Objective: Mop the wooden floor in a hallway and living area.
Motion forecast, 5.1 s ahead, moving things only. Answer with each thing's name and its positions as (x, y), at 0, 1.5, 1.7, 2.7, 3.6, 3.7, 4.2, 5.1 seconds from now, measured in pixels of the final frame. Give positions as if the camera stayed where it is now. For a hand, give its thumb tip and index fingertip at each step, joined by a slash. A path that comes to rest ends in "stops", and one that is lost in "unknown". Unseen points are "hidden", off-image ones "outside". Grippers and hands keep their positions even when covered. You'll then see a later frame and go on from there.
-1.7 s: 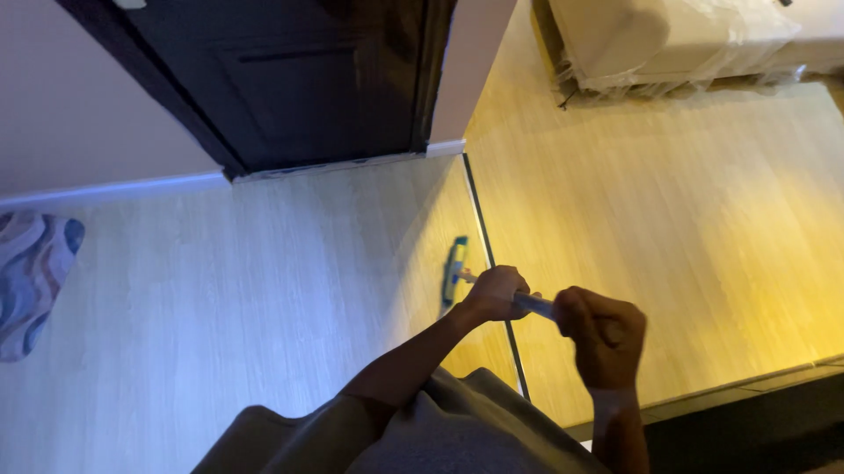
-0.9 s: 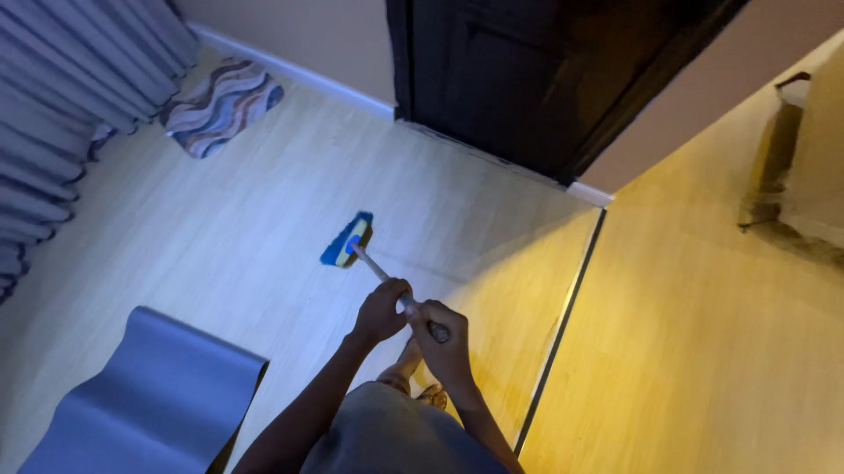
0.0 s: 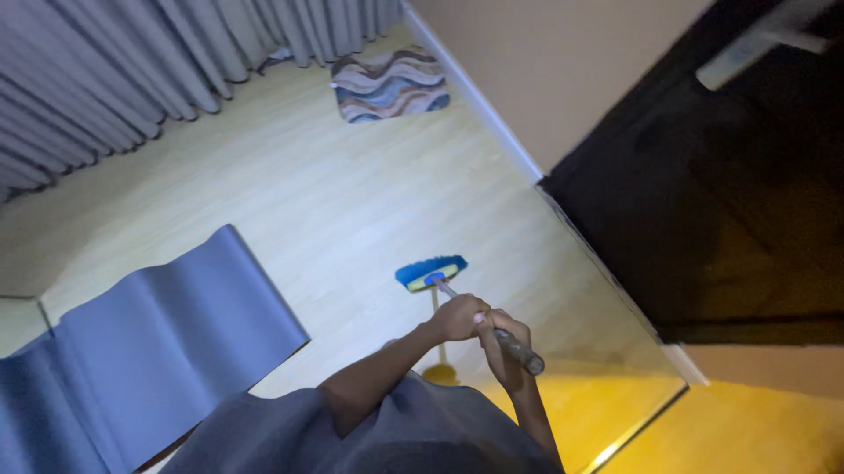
long-handled mop with blue and yellow head: (447, 290) (270, 113) (213, 82) (145, 8) (163, 15) (153, 14) outside outside
left hand: (486, 329)/(479, 322) (323, 137)/(316, 144) (282, 119)/(279, 127) (243, 43)/(235, 52) (250, 71)/(241, 75) (257, 63)/(248, 67) (218, 33)/(209, 39) (267, 66)/(256, 66)
right hand: (480, 316)/(484, 339) (289, 86)/(312, 88) (221, 33)/(246, 44) outside outside outside outside/(166, 2) outside/(216, 33)

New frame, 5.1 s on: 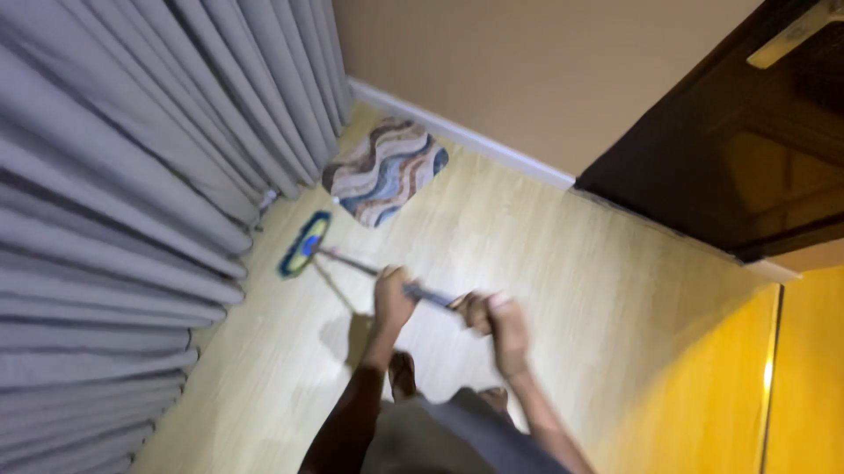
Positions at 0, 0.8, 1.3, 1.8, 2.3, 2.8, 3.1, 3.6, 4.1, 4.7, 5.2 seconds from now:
long-handled mop with blue and yellow head: (363, 267) (570, 307) (466, 299) (637, 339) (553, 308) (637, 327) (703, 299) (493, 212) (618, 168) (554, 132) (657, 138)
left hand: (420, 280)/(410, 286) (555, 333)/(550, 313) (483, 322)/(481, 326) (610, 363)/(600, 362) (569, 323)/(555, 329) (615, 362)/(600, 361) (678, 324)/(664, 324) (519, 244)/(506, 247) (592, 222)/(581, 220) (568, 195)/(567, 194) (626, 186)/(628, 175)
right hand: (501, 296)/(490, 330) (476, 328)/(501, 357) (566, 340)/(560, 351) (572, 345)/(575, 369) (678, 347)/(671, 375) (638, 368)/(664, 404) (687, 331)/(699, 370) (561, 243)/(560, 247) (587, 146)/(589, 157) (633, 144)/(632, 156) (595, 117)/(595, 129)

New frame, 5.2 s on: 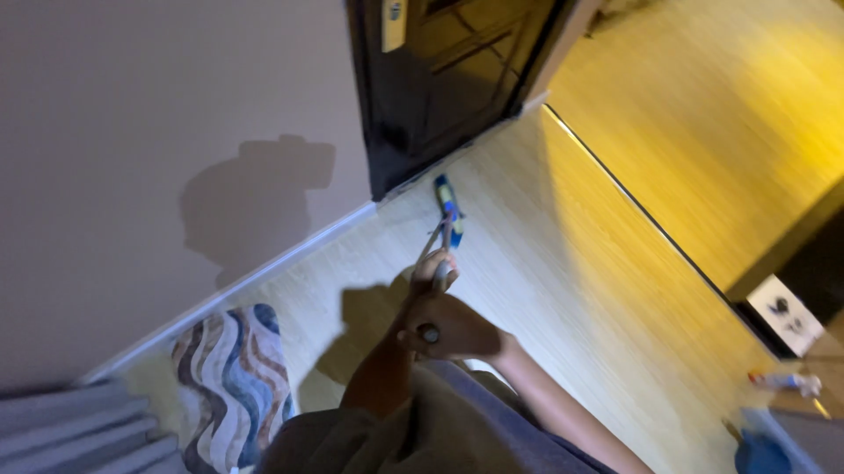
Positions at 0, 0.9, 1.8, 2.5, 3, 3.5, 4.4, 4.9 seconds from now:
long-handled mop with blue and yellow head: (446, 241) (533, 391) outside outside (666, 359) (668, 369) (741, 242) (700, 276)
left hand: (458, 269)/(450, 261) (586, 439)/(573, 432) outside outside (651, 398)/(641, 388) (713, 397)/(694, 389) (708, 269)/(691, 273) (700, 277)/(681, 279)
right hand: (403, 340)/(415, 344) (616, 438)/outside outside outside (683, 455)/outside outside (729, 308)/(763, 328) outside

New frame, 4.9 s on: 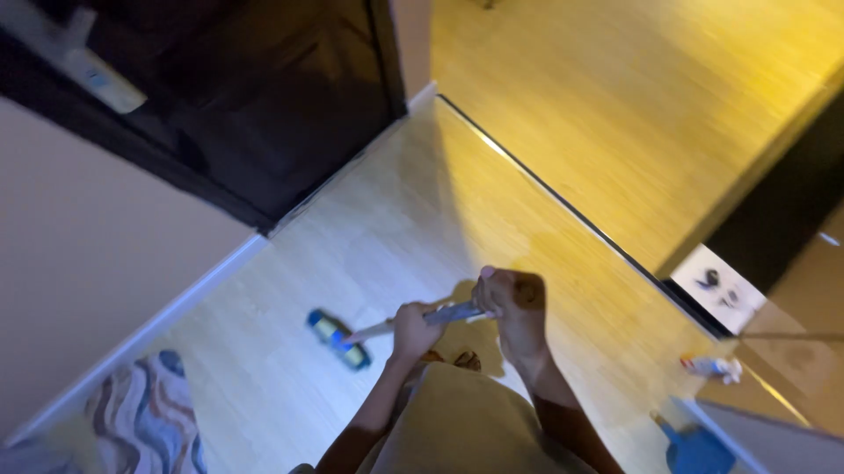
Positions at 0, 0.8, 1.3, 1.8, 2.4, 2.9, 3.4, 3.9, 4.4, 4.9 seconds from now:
long-handled mop with blue and yellow head: (382, 328) (404, 149) (343, 204) (390, 149) (408, 128) (367, 187) (452, 126) (467, 141) (473, 158) (474, 127)
left hand: (449, 309)/(440, 311) (453, 178)/(453, 173) (421, 206)/(407, 213) (449, 168)/(438, 174) (481, 147)/(465, 151) (445, 190)/(430, 196) (467, 171)/(463, 167) (530, 184)/(522, 172) (510, 211)/(506, 202) (471, 169)/(475, 163)
right hand: (484, 271)/(500, 311) (423, 138)/(438, 154) (461, 104)/(450, 128) (397, 104)/(401, 123) (436, 63)/(435, 77) (475, 106)/(468, 120) (404, 150)/(418, 161) (547, 133)/(538, 147) (483, 174)/(489, 189) (416, 144)/(425, 152)

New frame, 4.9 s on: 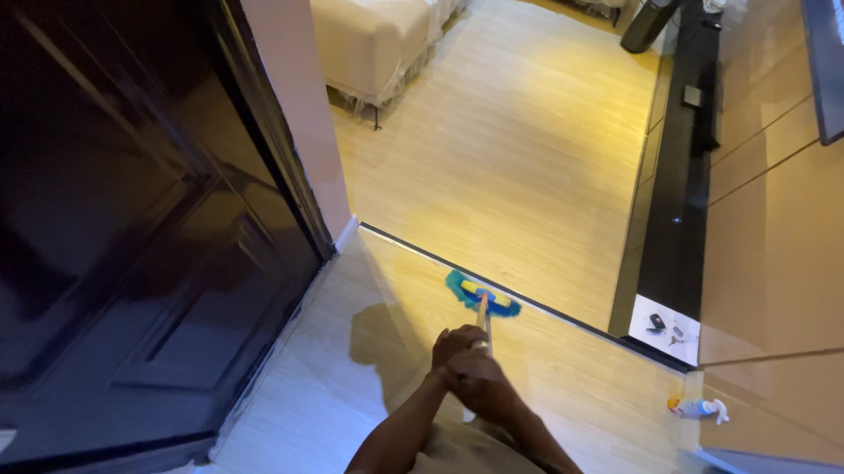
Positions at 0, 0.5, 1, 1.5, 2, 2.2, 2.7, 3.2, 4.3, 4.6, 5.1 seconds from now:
long-handled mop with blue and yellow head: (483, 319) (421, 315) (316, 447) (339, 292) (380, 166) (350, 205) (241, 344) (306, 232) (465, 208) (509, 212) (545, 228)
left hand: (484, 351)/(484, 342) (482, 326)/(466, 331) (369, 407)/(359, 417) (389, 286)/(381, 293) (406, 194)/(394, 195) (415, 206)/(403, 219) (314, 321)/(306, 326) (381, 249)/(373, 254) (480, 263)/(472, 258) (554, 272)/(533, 273) (556, 276)/(543, 281)
right hand: (446, 377)/(459, 381) (469, 323)/(476, 351) (403, 368)/(394, 363) (381, 262)/(396, 272) (362, 208)/(377, 211) (414, 149)/(422, 169) (297, 249)/(301, 270) (365, 186)/(356, 208) (438, 247)/(456, 251) (612, 206)/(604, 233) (550, 267)/(564, 283)

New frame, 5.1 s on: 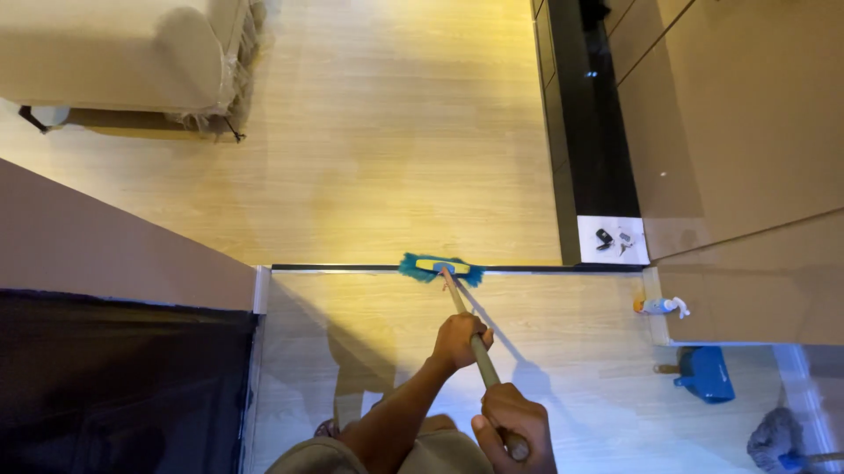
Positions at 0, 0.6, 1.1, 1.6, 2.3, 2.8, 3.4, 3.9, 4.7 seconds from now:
long-handled mop with blue and yellow head: (459, 304) (480, 345) (434, 194) (354, 152) (383, 164) (516, 79) (538, 132) (551, 150) (544, 151)
left hand: (492, 335)/(480, 343) (555, 372)/(549, 366) (495, 247)/(485, 244) (438, 205)/(428, 209) (421, 225)/(427, 221) (556, 141)/(539, 138) (567, 172)/(570, 162) (575, 202)/(574, 198) (584, 192)/(575, 191)
right hand: (477, 423)/(501, 434) (583, 337)/(592, 376) (521, 235)/(507, 251) (442, 110)/(433, 157) (378, 152)/(389, 167) (549, 68)/(540, 96) (594, 92)/(593, 103) (550, 129)/(566, 143) (567, 122)/(570, 134)

